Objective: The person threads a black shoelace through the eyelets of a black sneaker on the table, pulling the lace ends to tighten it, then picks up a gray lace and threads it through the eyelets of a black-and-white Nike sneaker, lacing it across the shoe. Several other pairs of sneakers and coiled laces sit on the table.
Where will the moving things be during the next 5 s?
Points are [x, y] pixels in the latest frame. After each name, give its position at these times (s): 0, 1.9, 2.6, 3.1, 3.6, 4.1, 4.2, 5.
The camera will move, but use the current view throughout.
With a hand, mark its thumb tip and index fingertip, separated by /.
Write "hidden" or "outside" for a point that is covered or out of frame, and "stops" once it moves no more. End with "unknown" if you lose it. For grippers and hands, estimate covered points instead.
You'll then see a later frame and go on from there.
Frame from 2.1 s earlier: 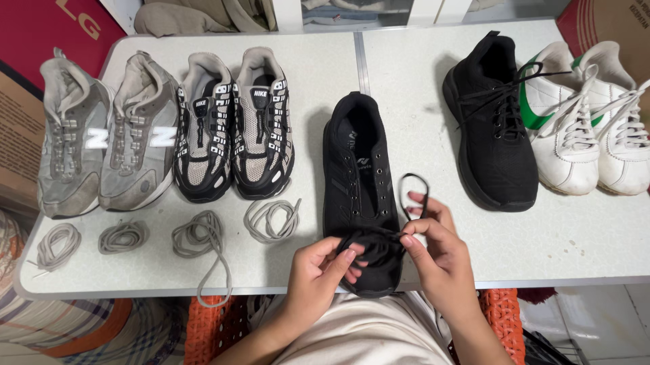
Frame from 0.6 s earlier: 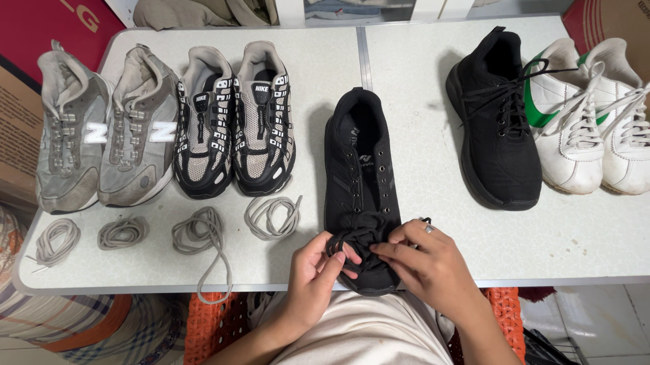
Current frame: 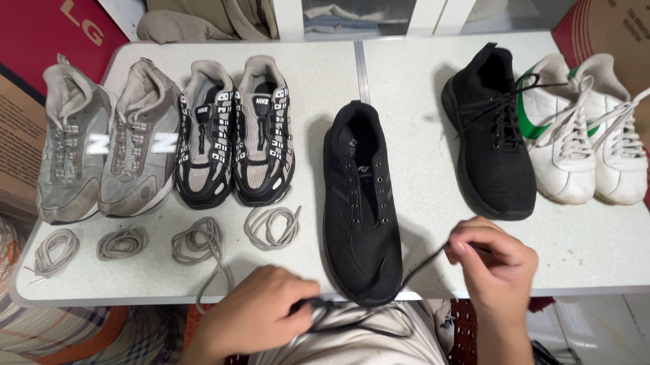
black shoelace: [371, 312] [336, 289] [369, 290] [360, 283] [358, 281] [357, 282] [356, 282] [359, 291]
left hand: [305, 304]/[297, 304] [149, 216]/[154, 221] [372, 242]/[365, 242] [363, 222]/[371, 211] [349, 217]/[354, 204] [348, 217]/[350, 206] [347, 218]/[349, 205] [351, 223]/[350, 218]
right hand: [452, 241]/[451, 237] outside [379, 244]/[378, 238] [382, 219]/[381, 215] [370, 220]/[370, 210] [365, 220]/[365, 212] [364, 220]/[364, 214] [367, 222]/[364, 219]

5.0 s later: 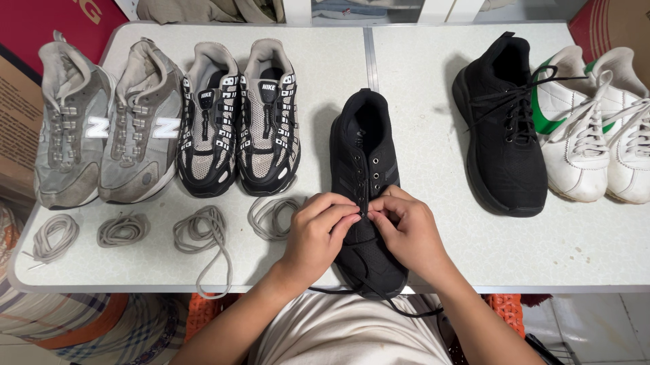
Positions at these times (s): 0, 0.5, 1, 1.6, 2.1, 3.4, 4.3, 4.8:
black shoelace: [363, 284] [364, 281] [371, 290] [399, 251] [397, 247] [379, 234] [367, 277] [383, 302]
left hand: [356, 215]/[355, 210] [344, 217]/[342, 206] [373, 213]/[376, 205] [374, 215]/[378, 208] [378, 216]/[380, 208] [354, 218]/[355, 210] [364, 217]/[363, 210] [384, 220]/[382, 210]
right hand: [371, 215]/[369, 212] [391, 206]/[387, 204] [389, 217]/[382, 205] [397, 220]/[387, 207] [396, 218]/[387, 206] [399, 220]/[398, 212] [389, 212]/[390, 206] [391, 221]/[387, 214]

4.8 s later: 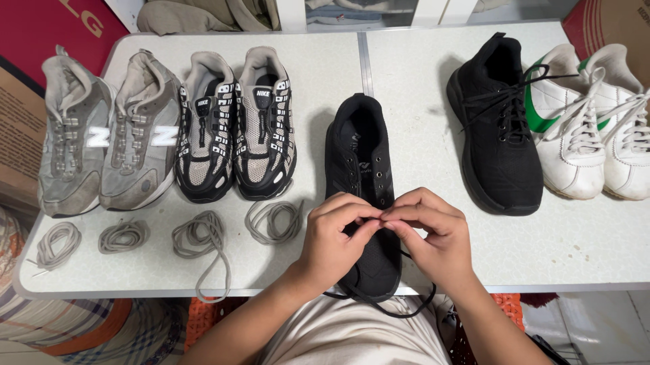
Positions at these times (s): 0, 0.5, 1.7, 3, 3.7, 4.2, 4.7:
black shoelace: [381, 304] [384, 307] [388, 309] [375, 212] [404, 230] [430, 247] [405, 257]
left hand: [380, 221]/[378, 212] [380, 226]/[377, 215] [372, 223]/[374, 215] [374, 201]/[387, 193] [369, 200]/[386, 191] [400, 266]/[409, 240] [349, 241]/[353, 240]
right hand: [388, 223]/[384, 216] [390, 227]/[396, 209] [382, 222]/[393, 213] [443, 128]/[484, 114] unknown

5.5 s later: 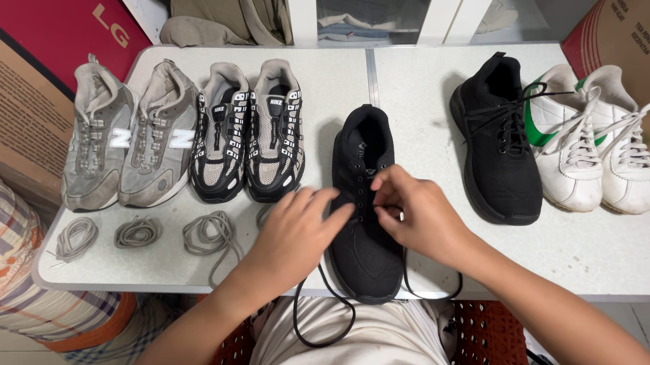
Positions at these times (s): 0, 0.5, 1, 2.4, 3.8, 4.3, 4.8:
black shoelace: [325, 284] [322, 267] [322, 266] [314, 202] [330, 291] [365, 212] [374, 214]
left hand: [327, 229]/[345, 208] [352, 218]/[360, 196] [353, 212]/[351, 200] [130, 148]/[133, 141] [359, 236]/[351, 225] [367, 215]/[364, 211] [371, 205]/[370, 204]
right hand: [379, 216]/[377, 192] [375, 209]/[377, 193] [369, 203]/[374, 189] [371, 213]/[368, 188] [372, 240]/[363, 228] [394, 222]/[363, 186] [391, 220]/[366, 181]

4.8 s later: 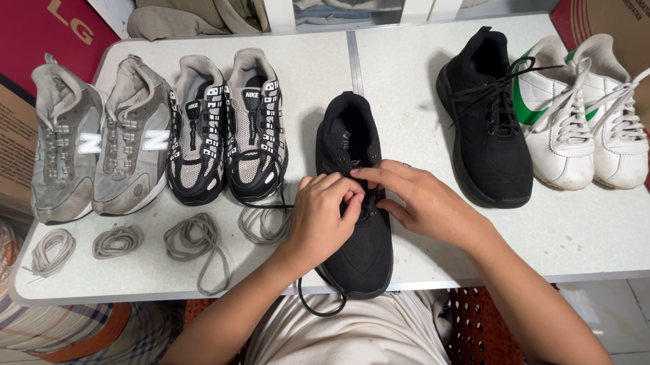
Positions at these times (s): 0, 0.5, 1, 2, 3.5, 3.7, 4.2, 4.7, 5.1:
black shoelace: [364, 205] [366, 205] [407, 186] [420, 205] [351, 200] [350, 199] [303, 179] [278, 187] [270, 182]
left hand: [360, 196]/[359, 195] [364, 199]/[364, 195] [329, 190]/[357, 181] [340, 188]/[362, 168] [340, 190]/[339, 173] [339, 188]/[332, 173] [210, 161]/[219, 170] [114, 179]/[107, 183] [114, 176]/[108, 184]
right hand: [381, 210]/[353, 172] [378, 202]/[369, 164] [496, 162]/[514, 150] [607, 168]/[630, 157] [360, 194]/[351, 182] [354, 187]/[351, 172] [354, 176]/[344, 177] [358, 177]/[349, 174] [332, 192]/[332, 178]

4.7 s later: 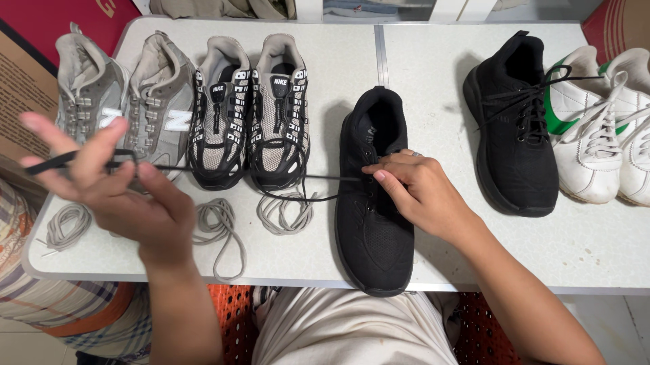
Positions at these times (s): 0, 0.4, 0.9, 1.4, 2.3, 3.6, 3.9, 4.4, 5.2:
black shoelace: [300, 177] [293, 172] [306, 170] [330, 191] [380, 196] [386, 195] [384, 193] [424, 180] [435, 190]
left hand: [140, 156]/[132, 160] [140, 154]/[133, 161] [187, 149]/[176, 154] [333, 189]/[333, 179] [374, 190]/[373, 183] [382, 187]/[383, 179] [372, 176]/[380, 164] [342, 168]/[370, 150] [357, 170]/[371, 153]
right hand: [378, 174]/[369, 170] [353, 187]/[354, 174] [314, 202]/[313, 203] [353, 211]/[344, 204] [399, 203]/[369, 161] [395, 191]/[389, 162] [403, 184]/[397, 169] [611, 162]/[627, 156] [621, 201]/outside

